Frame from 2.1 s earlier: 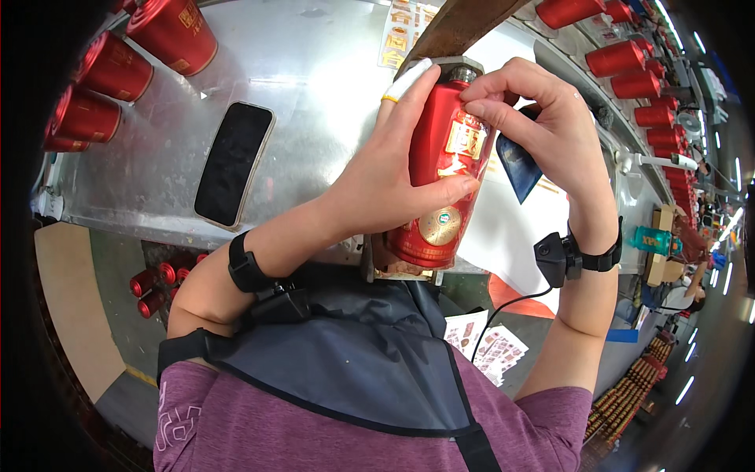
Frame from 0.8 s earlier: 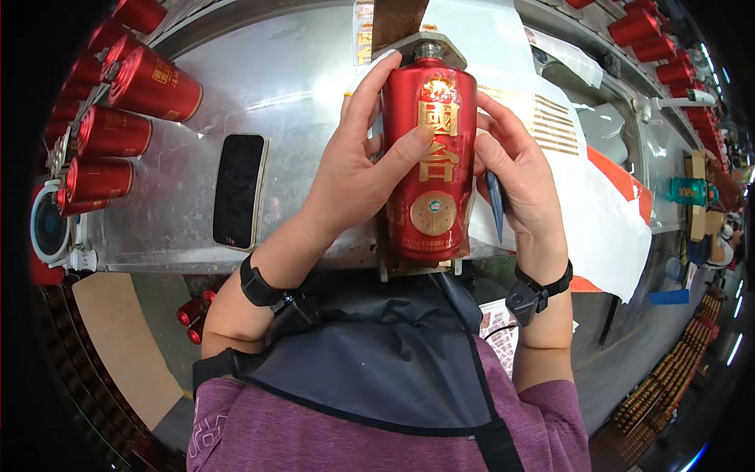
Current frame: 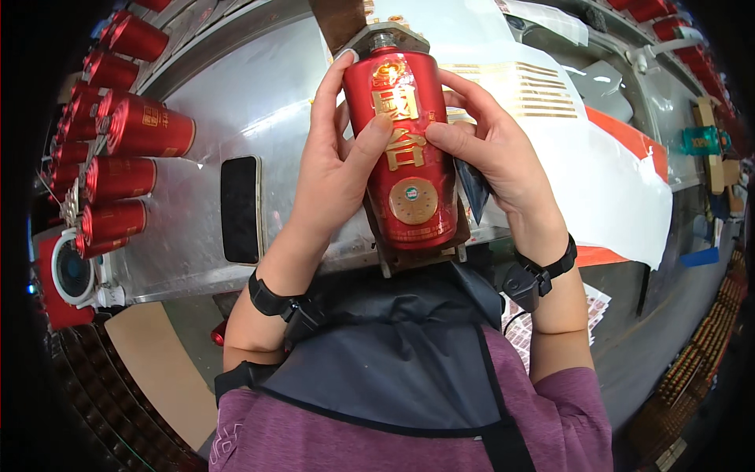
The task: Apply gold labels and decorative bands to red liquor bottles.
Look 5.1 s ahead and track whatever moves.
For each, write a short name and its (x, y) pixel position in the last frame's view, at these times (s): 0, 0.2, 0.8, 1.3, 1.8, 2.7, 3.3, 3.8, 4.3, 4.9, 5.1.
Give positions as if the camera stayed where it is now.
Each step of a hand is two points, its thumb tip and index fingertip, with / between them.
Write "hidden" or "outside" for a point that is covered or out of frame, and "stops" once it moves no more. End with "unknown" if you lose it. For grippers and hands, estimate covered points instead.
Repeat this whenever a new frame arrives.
dark blue squeegee: (473, 186) (471, 189) (469, 180) (473, 189) (466, 184) (475, 138) (476, 153) (475, 138) stops
right hand: (427, 132)/(433, 76) (426, 128)/(430, 77) (425, 113)/(425, 76) (428, 126)/(429, 77) (414, 123)/(426, 79) (485, 118)/(469, 96) (476, 149)/(466, 107) (479, 133)/(470, 93) (479, 129)/(473, 91) (479, 129)/(470, 93) (478, 129)/(467, 92)

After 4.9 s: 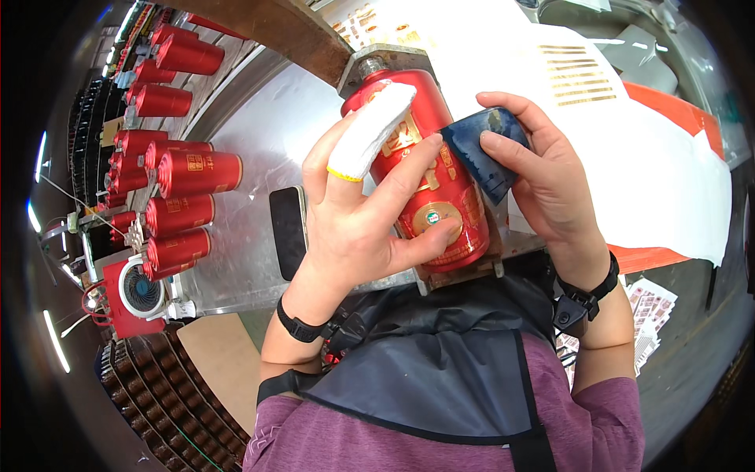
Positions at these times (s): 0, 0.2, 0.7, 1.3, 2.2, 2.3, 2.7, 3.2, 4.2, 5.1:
dark blue squeegee: (487, 150) (485, 148) (486, 148) (506, 177) (505, 194) (515, 177) (508, 183) (506, 182) (501, 190) (509, 188)
left hand: (444, 214)/(432, 145) (444, 216)/(434, 143) (447, 215)/(438, 141) (419, 171)/(330, 107) (422, 166)/(347, 106) (418, 152)/(354, 99) (411, 134)/(369, 91) (408, 121)/(375, 85) (371, 80)/(376, 80) (412, 131)/(379, 82)
right hand: (488, 139)/(477, 99) (485, 139)/(471, 99) (486, 137)/(475, 98) (505, 117)/(483, 131) (462, 147)/(462, 124) (466, 129)/(464, 105) (446, 153)/(451, 88) (447, 151)/(452, 87) (443, 160)/(449, 87) unknown

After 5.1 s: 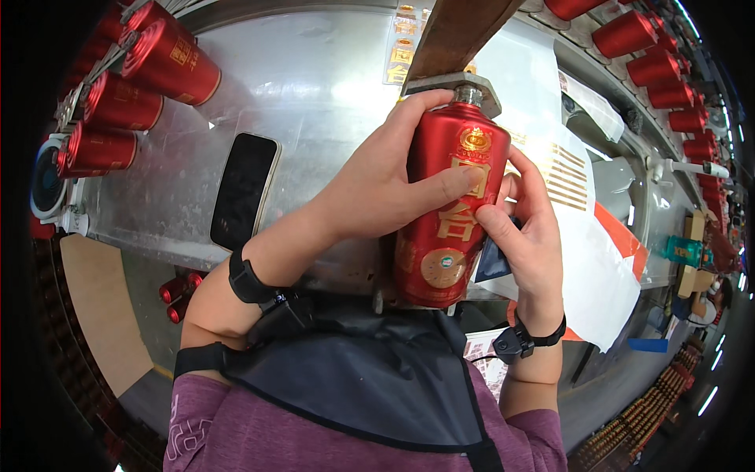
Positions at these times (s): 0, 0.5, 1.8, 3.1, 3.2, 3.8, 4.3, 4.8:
dark blue squeegee: (500, 252) (503, 252) (494, 259) (498, 258) (497, 259) (558, 139) (519, 120) (530, 108)
left hand: (477, 179)/(447, 101) (443, 145)/(435, 108) (461, 211)/(442, 121) (465, 158)/(442, 116) (465, 146)/(441, 114) (473, 159)/(447, 115) (477, 171)/(448, 112) (472, 202)/(454, 132)

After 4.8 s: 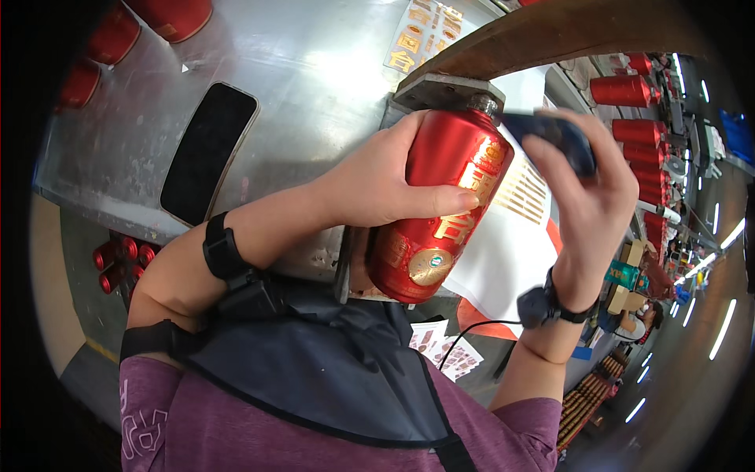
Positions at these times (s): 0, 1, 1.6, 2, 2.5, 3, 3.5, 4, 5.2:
dark blue squeegee: (550, 140) (515, 217) (461, 239) (460, 238) (497, 225) (492, 218) (486, 203) (469, 217) (548, 157)
left hand: (469, 209)/(451, 133) (465, 142)/(462, 133) (454, 139)/(465, 131) (461, 140)/(462, 130) (454, 133)/(459, 132) stops
right hand: (522, 156)/(537, 127) (482, 241)/(468, 212) (474, 263)/(468, 223) (475, 262)/(465, 223) (479, 229)/(494, 200) (490, 237)/(487, 205) (496, 224)/(494, 187) (487, 236)/(484, 196) (530, 158)/(543, 133)

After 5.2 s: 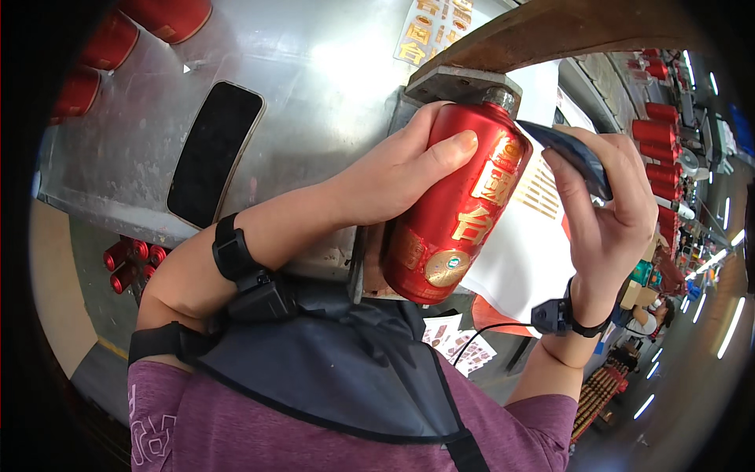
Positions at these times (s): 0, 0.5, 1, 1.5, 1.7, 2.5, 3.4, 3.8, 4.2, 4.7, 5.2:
red liquor bottle with gold characters: (457, 199) (454, 197) (456, 196) (455, 198) (452, 198) (433, 192) (448, 194) (452, 197) (452, 199) (452, 198) hidden
dark blue squeegee: (570, 155) (575, 160) (572, 137) (579, 151) (456, 269) (477, 250) (494, 249) (484, 251) (544, 195) (463, 229) (519, 189)
left hand: (470, 133)/(469, 120) (469, 130)/(466, 124) (472, 126)/(472, 121) (476, 127)/(476, 127) (469, 125)/(479, 127) (433, 100)/(459, 128) (445, 107)/(470, 129) (459, 110)/(476, 132) (475, 124)/(480, 125) (461, 126)/(467, 119) unknown
right hand: (551, 155)/(564, 129) (558, 161)/(574, 137) (545, 150)/(559, 124) (559, 154)/(574, 133) (477, 278)/(463, 266) (485, 251)/(494, 230) (494, 247)/(499, 234) (494, 250)/(499, 231) (522, 201)/(539, 176) (486, 237)/(471, 208) (515, 208)/(514, 172)

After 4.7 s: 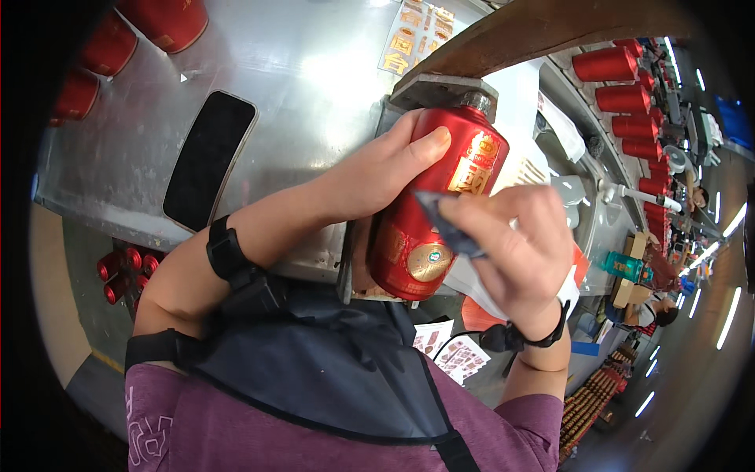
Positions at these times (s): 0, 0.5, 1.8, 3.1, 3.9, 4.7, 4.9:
red liquor bottle with gold characters: (438, 198) hidden (440, 200) (442, 198) (448, 195) (455, 197) (428, 204)
dark blue squeegee: (448, 223) (500, 184) (440, 294) (486, 265) (440, 303) (448, 285) (415, 296)
right hand: (472, 231)/(455, 201) (498, 203)/(495, 167) (443, 300)/(432, 281) (480, 268)/(483, 253) (441, 318)/(435, 300) (451, 301)/(443, 270) (432, 315)/(420, 281)

